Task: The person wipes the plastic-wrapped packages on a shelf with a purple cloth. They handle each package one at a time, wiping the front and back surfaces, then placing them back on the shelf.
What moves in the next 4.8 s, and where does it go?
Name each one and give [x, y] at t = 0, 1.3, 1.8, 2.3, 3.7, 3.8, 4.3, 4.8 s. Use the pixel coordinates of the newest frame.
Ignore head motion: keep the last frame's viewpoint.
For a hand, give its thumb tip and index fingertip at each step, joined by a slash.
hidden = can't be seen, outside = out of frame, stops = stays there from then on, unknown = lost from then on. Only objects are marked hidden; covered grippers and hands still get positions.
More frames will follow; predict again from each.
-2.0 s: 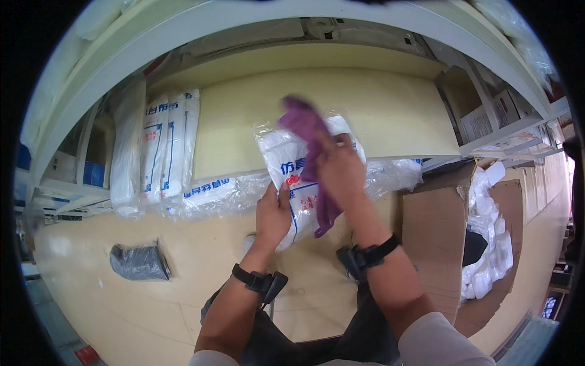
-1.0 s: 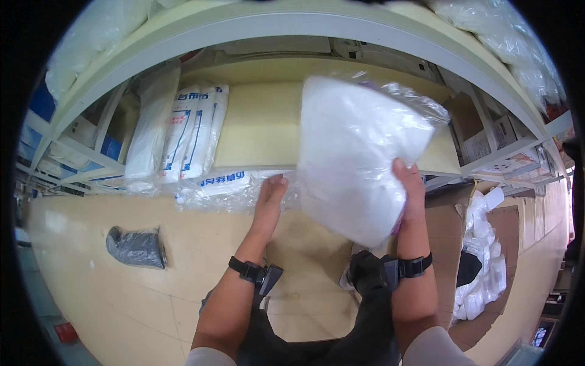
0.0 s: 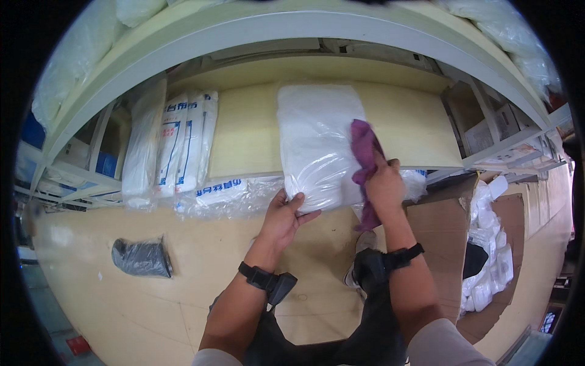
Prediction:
purple cloth: [365, 165] [371, 157] [323, 158] [345, 154] [407, 271] [401, 276] [371, 237] [357, 220]
white plastic-wrapped tablecloth package: [322, 149] [321, 179] [313, 185] [318, 195] [371, 330] [353, 346] [242, 262] [227, 221]
left hand: [301, 195]/[303, 187] [296, 205]/[297, 204] [295, 202]/[294, 198] [289, 209]/[290, 203] [284, 221]/[304, 217] [296, 240]/[304, 226] [220, 218]/[218, 200] [219, 201]/[225, 200]
right hand: [369, 175]/[369, 155] [372, 159]/[374, 144] [334, 176]/[327, 164] [347, 162]/[347, 147] [381, 251]/[371, 220] [369, 260]/[360, 232] [365, 236]/[363, 227] [354, 224]/[354, 217]

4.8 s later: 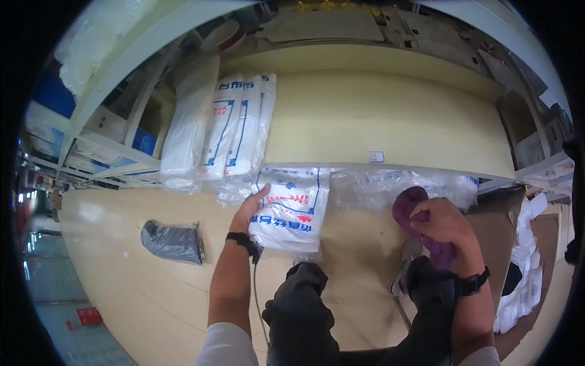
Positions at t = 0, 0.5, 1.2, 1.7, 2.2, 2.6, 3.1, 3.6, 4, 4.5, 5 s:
purple cloth: [419, 222] [410, 216] [444, 178] [442, 165] [450, 164] [456, 163] [480, 172] [459, 158] [467, 167] [419, 176] [443, 173]
white plastic-wrapped tablecloth package: [291, 209] [330, 193] [355, 194] [355, 194] [355, 194] [355, 194] [355, 194] hidden hidden hidden hidden
white plastic-wrapped tablecloth package: [189, 121] [189, 121] [189, 121] [189, 121] [180, 113] [307, 93] [413, 119] [396, 136] [393, 141] [397, 144] [395, 138]
left hand: [270, 188]/[275, 189] [308, 164]/[312, 167] [292, 164]/[293, 164] [214, 168]/[212, 161] [184, 149]/[181, 147] [292, 141]/[290, 135] [385, 141]/[392, 144] [367, 179]/[371, 182] [364, 181]/[368, 183] [374, 191]/[373, 188] [382, 190]/[382, 191]
right hand: [415, 226]/[415, 219] [410, 227]/[410, 220] [451, 169]/[449, 160] [434, 162]/[453, 150] [448, 153]/[460, 144] [448, 151]/[460, 141] [471, 159]/[476, 141] [422, 175]/[427, 140] [458, 177]/[460, 154] [415, 187]/[407, 164] [432, 184]/[427, 154]

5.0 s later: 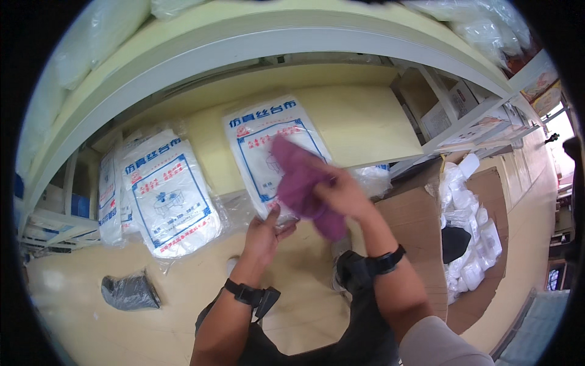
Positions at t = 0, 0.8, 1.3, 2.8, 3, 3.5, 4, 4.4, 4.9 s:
purple cloth: [304, 183] [302, 179] [262, 188] [339, 147] [321, 137] stops
white plastic-wrapped tablecloth package: [277, 156] [283, 158] [285, 175] [263, 187] [266, 187] [269, 173] [243, 157] [267, 170] [274, 169]
left hand: [272, 207]/[276, 206] [275, 211]/[276, 208] [273, 215]/[271, 211] [226, 199]/[232, 192] [227, 195]/[234, 187] [236, 198]/[234, 195] [233, 195]/[258, 186] [218, 194]/[238, 188] [248, 205]/[251, 198]
right hand: [318, 189]/[305, 163] [319, 182]/[314, 160] [295, 189]/[286, 169] [352, 154]/[359, 132] [347, 156]/[346, 141] [311, 168]/[315, 154] [256, 216]/[274, 163] [320, 189]/[316, 171] [311, 180]/[311, 162]

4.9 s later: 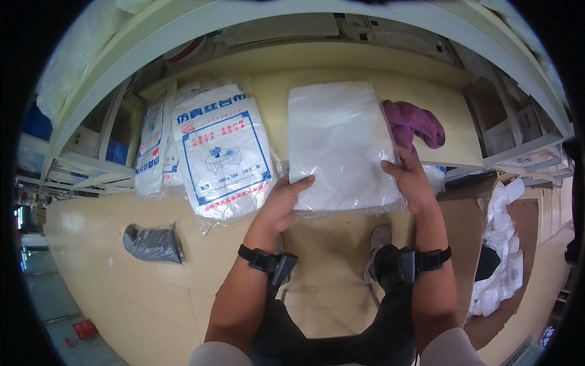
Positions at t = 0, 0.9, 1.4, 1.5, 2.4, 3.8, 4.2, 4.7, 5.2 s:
purple cloth: [411, 123] [411, 123] [411, 123] [411, 123] [411, 123] [411, 123] [411, 123] [417, 135] [433, 141]
white plastic-wrapped tablecloth package: [342, 146] [327, 138] [319, 135] [322, 135] [328, 160] [338, 149] [339, 164] [312, 160] [325, 147]
left hand: [311, 177]/[313, 171] [285, 159]/[290, 146] [288, 158]/[294, 163] [295, 165]/[300, 173] [309, 201]/[306, 188] [298, 176]/[291, 153] [299, 176]/[299, 171] [272, 165]/[275, 164] [295, 181]/[291, 172]
right hand: [381, 166]/[382, 148] [378, 171]/[382, 136] [383, 167]/[385, 146] [383, 165]/[383, 161] [380, 170]/[385, 172] [390, 168]/[393, 137] [374, 156]/[378, 147] [372, 159]/[397, 123] [392, 144]/[420, 132]

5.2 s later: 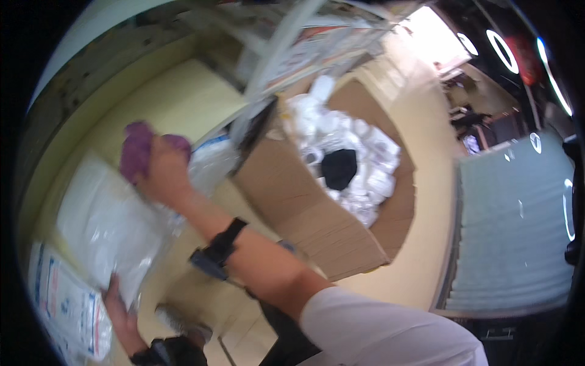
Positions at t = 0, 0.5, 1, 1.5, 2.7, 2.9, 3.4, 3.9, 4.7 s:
purple cloth: [146, 152] [159, 162] [126, 229] [108, 207] [106, 199] [163, 136] [105, 264] [147, 162] [162, 149]
white plastic-wrapped tablecloth package: [112, 224] [108, 206] [103, 204] [113, 223] [144, 240] [142, 239] [89, 229] [73, 209] [98, 223]
left hand: [114, 275]/[111, 267] [132, 264]/[126, 247] [126, 262]/[127, 249] [131, 260]/[131, 249] [139, 288]/[135, 277] [130, 288]/[128, 276] [105, 273]/[107, 262] [100, 259]/[118, 241] [122, 267]/[119, 258]
right hand: [140, 177]/[155, 141] [173, 172]/[158, 162] [146, 227]/[130, 218] [128, 224]/[110, 221] [124, 203]/[108, 198] [171, 153]/[165, 134] [137, 280]/[102, 267] [122, 183]/[125, 147] [177, 164]/[163, 148]

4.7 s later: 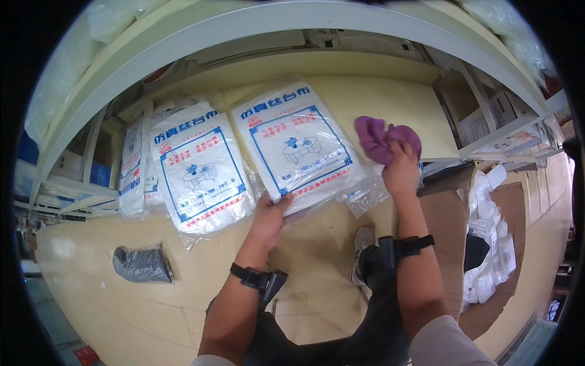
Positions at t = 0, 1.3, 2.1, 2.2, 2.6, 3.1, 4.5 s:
purple cloth: [386, 140] [322, 137] [382, 134] stops
white plastic-wrapped tablecloth package: [297, 146] [313, 190] [306, 191] [304, 191] [309, 251] outside [349, 300]
left hand: [292, 194]/[291, 185] [299, 205]/[297, 198] [261, 188]/[266, 181] [260, 184]/[265, 175] [257, 253]/[239, 200] outside/[244, 346] [232, 302]/[231, 265]
right hand: [392, 161]/[390, 140] [329, 155]/[323, 135] [347, 177]/[355, 158] [339, 183]/[347, 179] [378, 212]/[365, 211] [471, 354]/[456, 281] [439, 312]/[418, 280]

